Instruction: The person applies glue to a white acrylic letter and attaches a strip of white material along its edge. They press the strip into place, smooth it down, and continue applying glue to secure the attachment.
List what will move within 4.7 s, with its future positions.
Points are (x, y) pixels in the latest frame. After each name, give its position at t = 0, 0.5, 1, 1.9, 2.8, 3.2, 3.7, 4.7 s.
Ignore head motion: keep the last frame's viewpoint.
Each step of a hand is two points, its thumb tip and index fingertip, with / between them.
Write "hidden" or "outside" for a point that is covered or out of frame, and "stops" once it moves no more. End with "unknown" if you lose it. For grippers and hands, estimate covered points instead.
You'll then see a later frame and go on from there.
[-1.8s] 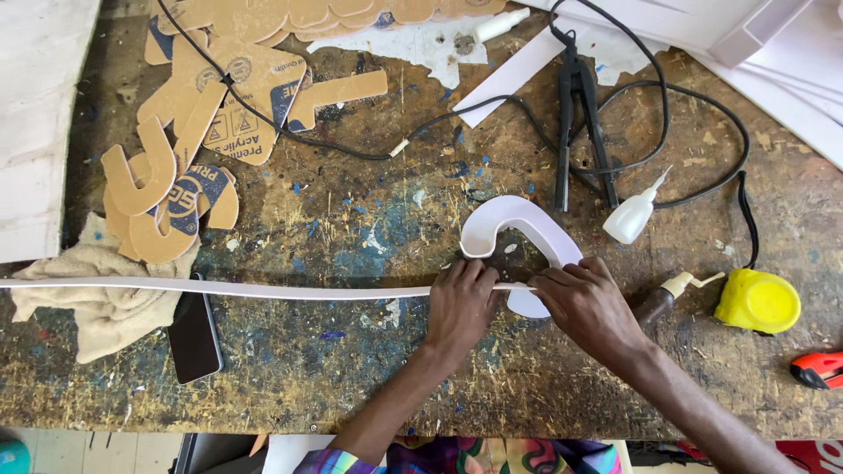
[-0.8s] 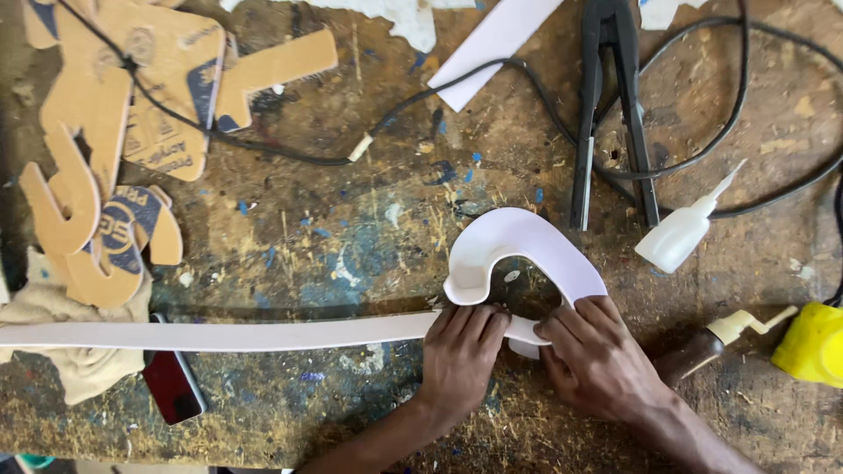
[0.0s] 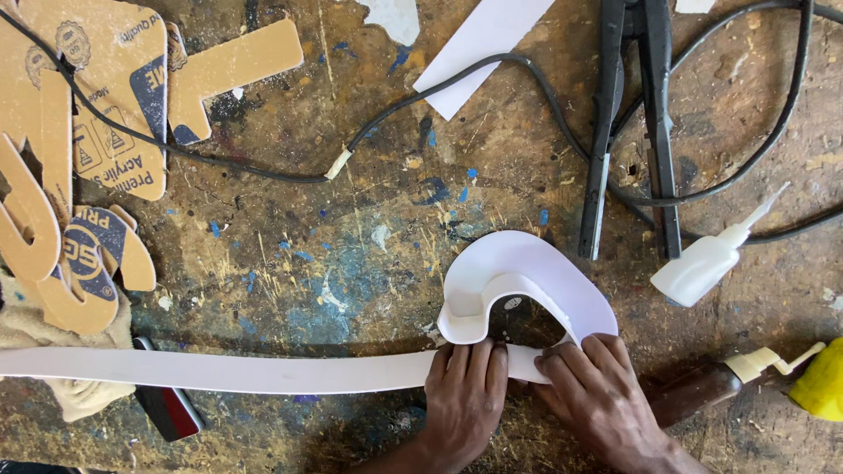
white acrylic letter: (553, 282) (553, 280) (553, 277) (553, 278) (566, 303) (574, 336) (577, 325) (576, 322)
long white plastic strip: (263, 375) (262, 375) (264, 381) (268, 378) (232, 410) (239, 351) (227, 344) (241, 359)
left hand: (498, 350)/(500, 355) (496, 349)/(497, 366) (497, 350)/(498, 364) (497, 345)/(501, 362) (472, 356)/(475, 359) (471, 359)/(474, 355) (456, 348)/(457, 335) (478, 356)/(483, 350)
right hand: (536, 372)/(546, 366) (532, 364)/(547, 368) (531, 365)/(543, 363) (524, 361)/(538, 361) (503, 377)/(511, 366) (532, 426)/(506, 377) (508, 408)/(507, 380) (507, 401)/(505, 367)

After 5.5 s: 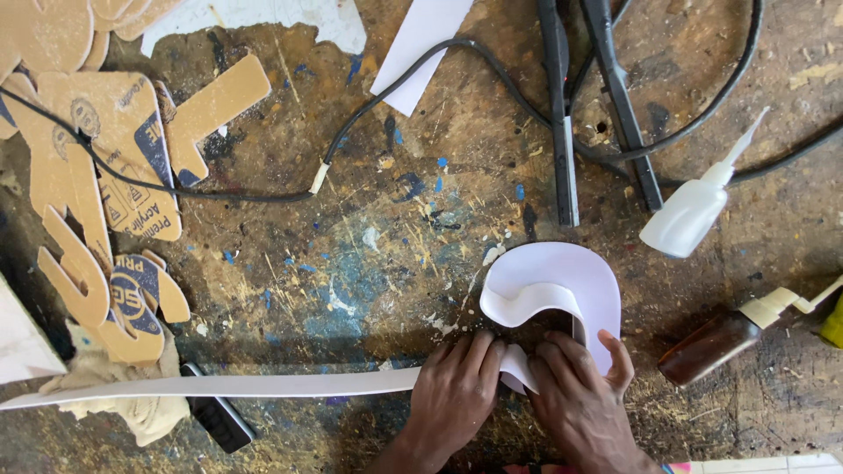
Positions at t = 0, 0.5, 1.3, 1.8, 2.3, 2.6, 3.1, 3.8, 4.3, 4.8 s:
white acrylic letter: (586, 298) (591, 304) (592, 341) (555, 338) (555, 328) (581, 311) (578, 298) (587, 304) stops
long white plastic strip: (263, 386) (267, 377) (260, 405) (249, 441) (259, 435) (253, 430) (238, 418) (224, 417) stops
white glue bottle: (685, 216) (685, 216) (685, 216) (685, 216) (685, 216) (685, 216) (713, 285) (583, 427) (567, 412) (577, 408)
left hand: (499, 354)/(500, 347) (506, 358)/(508, 348) (514, 390)/(530, 365) (517, 394)/(526, 381) (509, 397)/(522, 378) (510, 381)/(521, 356) (504, 363)/(517, 339) (504, 344)/(518, 337) stops
right hand: (537, 383)/(529, 359) (554, 372)/(531, 369) (577, 424)/(627, 389) (566, 421)/(575, 364) (609, 399)/(586, 326) (660, 300)/(704, 250) (671, 320)/(716, 296) (562, 432)/(581, 406) (547, 414)/(566, 398) (552, 414)/(577, 391)

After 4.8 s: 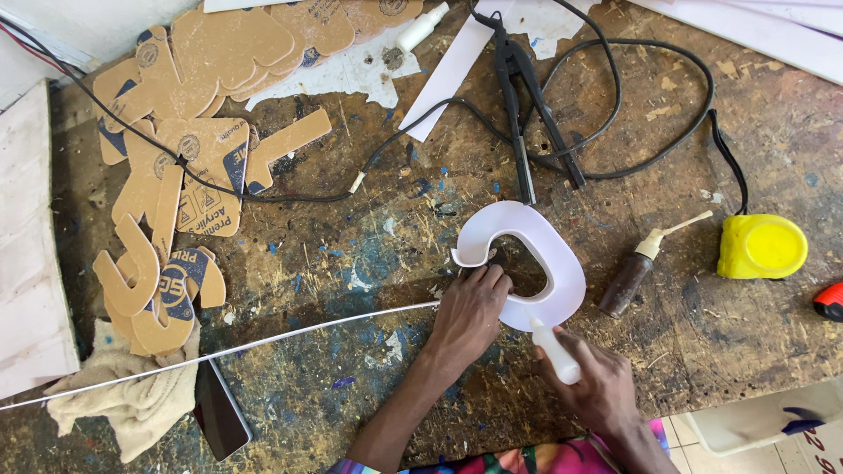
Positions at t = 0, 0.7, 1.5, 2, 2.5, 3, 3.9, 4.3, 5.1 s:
white acrylic letter: (552, 255) (550, 255) (553, 255) (555, 255) (554, 254) (544, 244) (541, 242) (543, 245) (535, 243)
long white plastic strip: (266, 341) (264, 342) (272, 336) (267, 339) (272, 334) (303, 314) (334, 285) (330, 290) (293, 323)
white glue bottle: (557, 354) (596, 215) stops
brown spray bottle with long nozzle: (627, 280) (627, 280) (578, 381) (584, 359) (686, 290) (719, 294) stops
right hand: (537, 358)/(554, 334) (610, 231)/(646, 189) (542, 365)/(581, 399) (556, 340)/(578, 345) (653, 273)/(683, 270) (548, 275)/(542, 250) (546, 272)/(538, 244) (546, 275)/(538, 246) (525, 302)/(543, 266)

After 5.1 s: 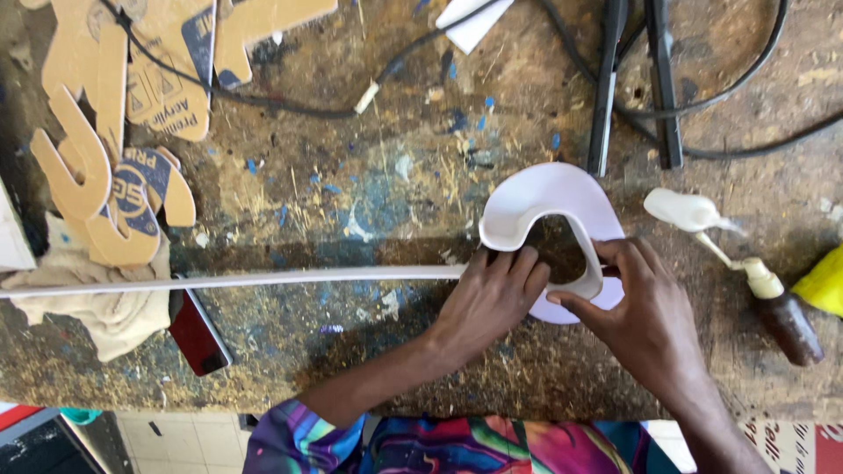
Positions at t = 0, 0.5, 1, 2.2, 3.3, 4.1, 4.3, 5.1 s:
long white plastic strip: (270, 278) (266, 276) (267, 274) (264, 275) (284, 296) (294, 301) (299, 299) (303, 292)
left hand: (521, 269)/(528, 276) (522, 267)/(526, 278) (522, 269)/(525, 275) (509, 272)/(518, 278) (508, 271)/(501, 283) (514, 274)/(512, 285) stops
right hand: (556, 298)/(589, 256) (553, 300)/(590, 255) (551, 305)/(598, 274) (536, 296)/(553, 291) (541, 288)/(551, 286) (543, 299)/(546, 278) (542, 300)/(547, 280) (557, 298)/(548, 283)

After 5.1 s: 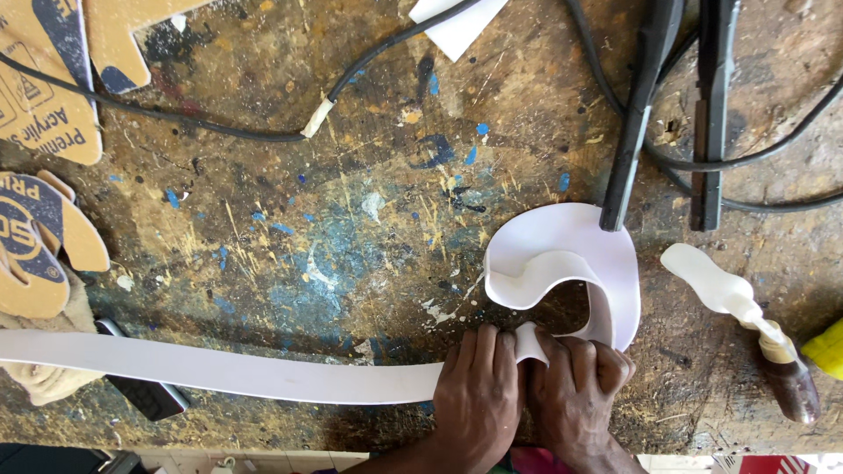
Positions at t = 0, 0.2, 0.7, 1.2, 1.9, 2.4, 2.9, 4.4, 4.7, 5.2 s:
white acrylic letter: (599, 263) (600, 263) (603, 263) (602, 264) (603, 263) (601, 264) (596, 258) (622, 322) (626, 324) (631, 332)
long white plastic strip: (257, 375) (257, 376) (265, 375) (263, 378) (254, 383) (256, 381) (240, 409) (221, 472) outside outside
white glue bottle: (709, 279) (709, 279) (709, 279) (709, 279) (709, 279) (709, 279) (709, 279) (612, 390) (578, 412) (571, 402)
left hand: (512, 344)/(510, 350) (508, 346)/(510, 355) (517, 338)/(514, 334) (521, 340)/(522, 335) (501, 364)/(501, 337) (499, 361)/(508, 338) (503, 371)/(522, 358) (569, 394)/(528, 344) (564, 388)/(526, 344) (570, 396)/(534, 351)
right hand: (552, 354)/(542, 336) (555, 351)/(542, 334) (555, 352)/(543, 337) (548, 345)/(542, 336) (560, 356)/(543, 339) (549, 345)/(541, 336) (543, 342)/(542, 330) (601, 424)/(633, 384) (573, 439)/(583, 411) (564, 422)/(582, 412)

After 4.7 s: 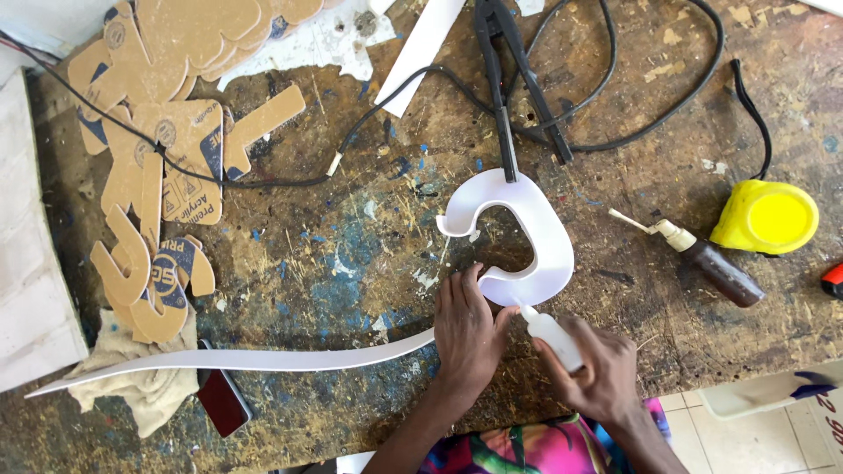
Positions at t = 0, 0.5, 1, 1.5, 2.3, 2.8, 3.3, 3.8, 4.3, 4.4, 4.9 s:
white glue bottle: (555, 340) (540, 324) (539, 327) (538, 325) (576, 341) (599, 198) (589, 196) stops
brown spray bottle with long nozzle: (721, 271) (721, 271) (721, 271) (721, 271) (721, 271) (721, 271) (675, 297) (572, 374) (570, 329) (578, 327) (688, 272)
right hand: (544, 348)/(551, 329) (525, 326)/(541, 319) (526, 326)/(538, 317) (526, 324)/(533, 306) (557, 344)/(570, 324) (593, 218)/(614, 180) (652, 282)/(675, 267) (547, 314)/(553, 376) (533, 296)/(568, 292) (549, 294)/(575, 297) (635, 258)/(673, 250)

